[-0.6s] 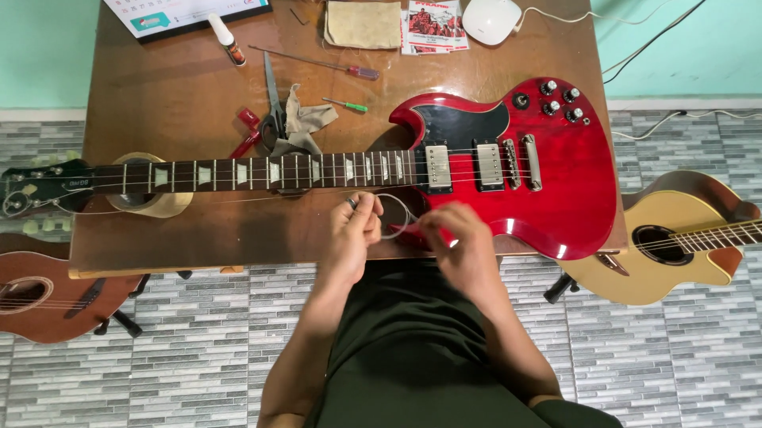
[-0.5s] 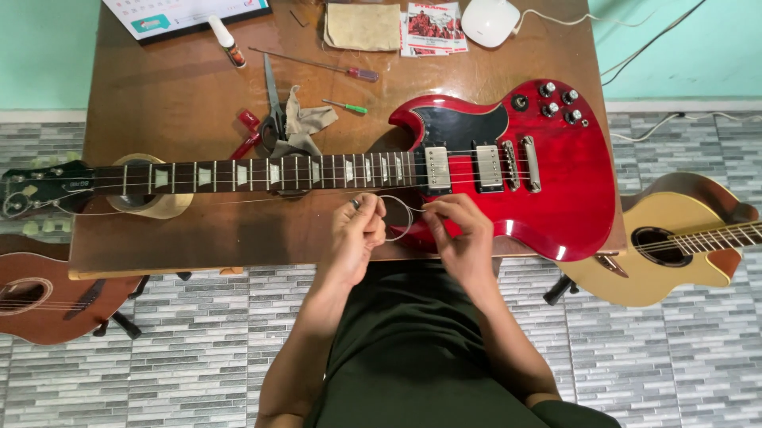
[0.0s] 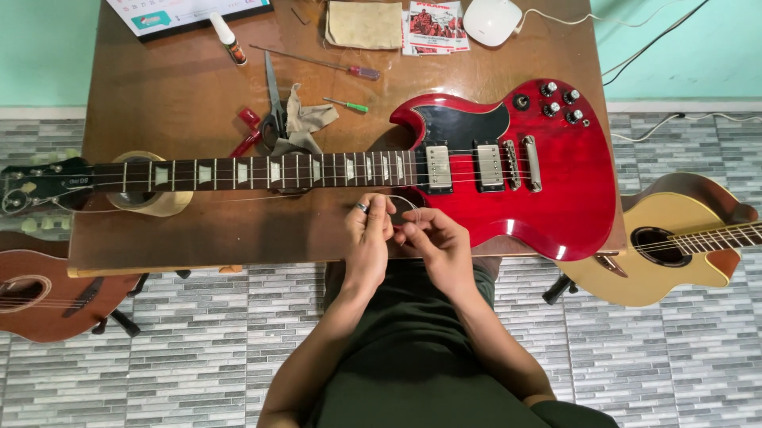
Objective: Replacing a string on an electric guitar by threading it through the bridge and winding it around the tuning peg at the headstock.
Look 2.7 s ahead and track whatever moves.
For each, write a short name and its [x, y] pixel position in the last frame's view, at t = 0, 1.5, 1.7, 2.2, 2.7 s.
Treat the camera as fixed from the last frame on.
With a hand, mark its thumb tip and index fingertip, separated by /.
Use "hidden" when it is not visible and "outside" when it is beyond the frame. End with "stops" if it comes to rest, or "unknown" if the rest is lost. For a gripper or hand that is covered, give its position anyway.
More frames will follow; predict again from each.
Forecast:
coiled guitar string: [396, 216] [402, 219] [398, 217] [402, 218] [405, 245]
left hand: [376, 197]/[392, 212] [383, 200]/[398, 213] [376, 196]/[389, 209] [381, 208]/[382, 201] [405, 230]/[407, 233]
right hand: [403, 229]/[401, 216] [413, 235]/[412, 220] [408, 237]/[407, 219] [416, 222]/[416, 214] [415, 232]/[407, 231]

